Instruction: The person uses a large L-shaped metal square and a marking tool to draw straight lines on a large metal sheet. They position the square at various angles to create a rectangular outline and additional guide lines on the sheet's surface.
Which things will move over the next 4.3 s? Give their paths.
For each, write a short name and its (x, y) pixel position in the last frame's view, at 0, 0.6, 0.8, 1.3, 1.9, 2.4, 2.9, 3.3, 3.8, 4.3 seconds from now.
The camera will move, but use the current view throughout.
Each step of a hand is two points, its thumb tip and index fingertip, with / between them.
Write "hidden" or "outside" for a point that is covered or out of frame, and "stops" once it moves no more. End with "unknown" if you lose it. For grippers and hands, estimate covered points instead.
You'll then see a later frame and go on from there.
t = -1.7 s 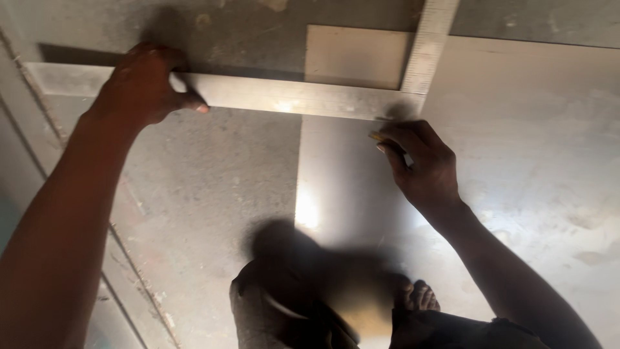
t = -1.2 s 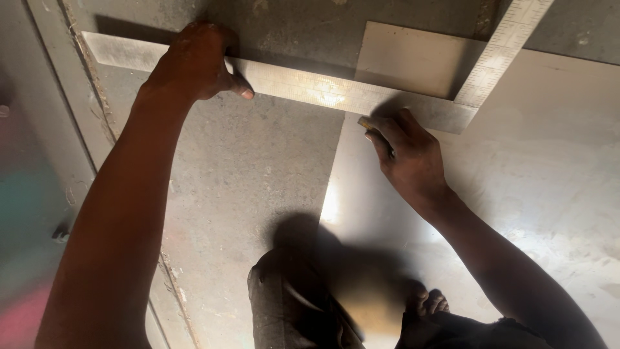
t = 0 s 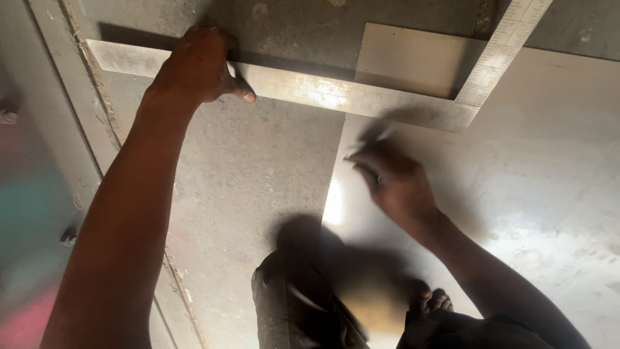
L-shaped metal square: (325, 92) (319, 91) (320, 90) (319, 90) (323, 88) (328, 143) (495, 212) (490, 193) (495, 166) (495, 177)
small yellowish marking tool: (353, 158) (376, 124) (378, 122) (378, 121) (378, 120) (403, 283) (464, 321) (447, 303) hidden hidden
left hand: (248, 102)/(232, 65) (247, 101)/(227, 60) (247, 102)/(229, 58) (248, 102)/(231, 61) (249, 101)/(231, 57) (272, 197)/(240, 167) (480, 231)/(446, 201) (473, 221)/(448, 181) (489, 194)/(502, 148) (490, 188)/(505, 147)
right hand: (355, 170)/(356, 164) (378, 132)/(380, 120) (381, 129)/(381, 122) (375, 207)/(374, 205) (392, 141)/(387, 135) (423, 305)/(401, 286) (446, 325)/(469, 311) (413, 311)/(451, 297) (411, 299)/(451, 282) (415, 300)/(454, 284)

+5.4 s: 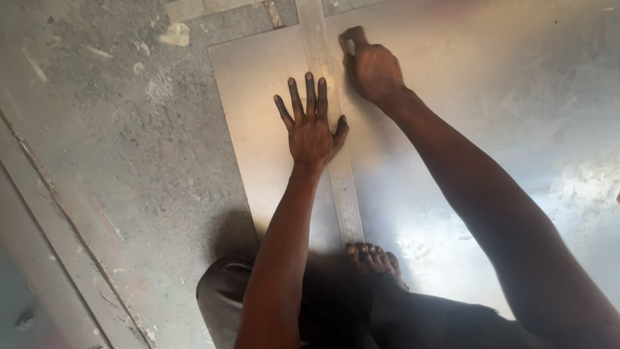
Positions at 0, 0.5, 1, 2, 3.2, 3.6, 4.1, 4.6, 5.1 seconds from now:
L-shaped metal square: (325, 82) (322, 83) (326, 112) (328, 116) (320, 102) stops
left hand: (343, 120)/(320, 80) (340, 117)/(319, 82) (339, 121)/(314, 86) (339, 124)/(314, 91) (334, 118)/(314, 86) (337, 123)/(312, 87) (333, 125)/(307, 86) stops
right hand: (348, 55)/(350, 37) (368, 188)/(362, 174) (348, 249)/(364, 225) (341, 249)/(361, 225) (346, 80)/(348, 76) (379, 246)/(376, 234) (335, 253)/(356, 226) stops

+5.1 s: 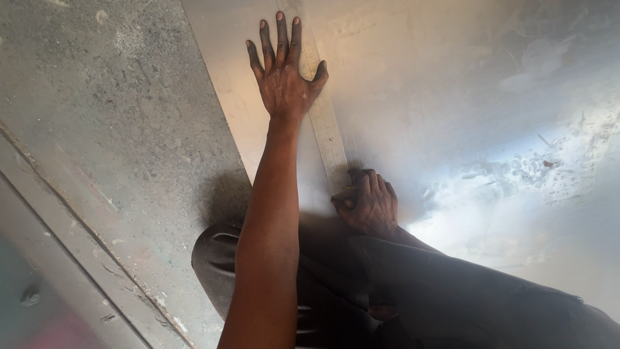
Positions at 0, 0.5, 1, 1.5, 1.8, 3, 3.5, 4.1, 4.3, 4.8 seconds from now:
L-shaped metal square: (307, 39) (302, 30) (297, 20) (303, 53) (289, 49) (285, 46) (284, 42) (278, 24) (281, 34) (273, 44)
small yellowish marking tool: hidden (391, 123) (376, 150) (363, 175) hidden hidden (358, 119) outside (308, 19) (346, 161)
left hand: (322, 67)/(295, 20) (323, 65)/(295, 17) (315, 53)/(296, 12) (319, 64)/(289, 30) (305, 69)/(272, 31) (304, 70)/(273, 31) (303, 73)/(273, 31) (294, 64)/(273, 31) (295, 64)/(274, 32) (292, 67)/(261, 36)
right hand: (336, 202)/(354, 172) (385, 113)/(373, 105) outside (371, 182)/(362, 168) (317, 211)/(337, 178) (317, 205)/(336, 174) (364, 124)/(358, 112) outside outside/(310, 0) (357, 171)/(348, 160)

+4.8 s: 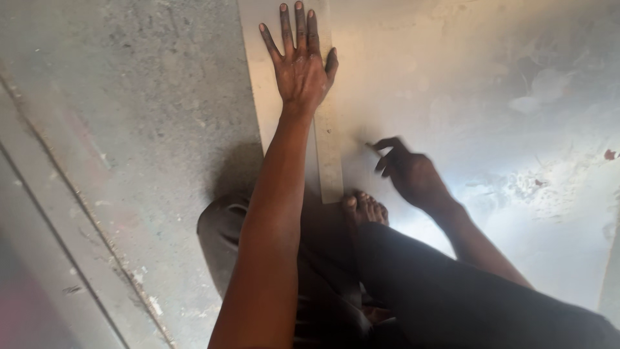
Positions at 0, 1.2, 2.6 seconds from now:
L-shaped metal square: (319, 24) (248, 35) (249, 45)
small yellowish marking tool: (375, 149) hidden (272, 182)
left hand: (332, 50)/(308, 14) (269, 65)/(239, 18) (270, 68)/(245, 22)
right hand: (385, 160)/(377, 148) (277, 208)/(258, 185) (271, 205)/(253, 179)

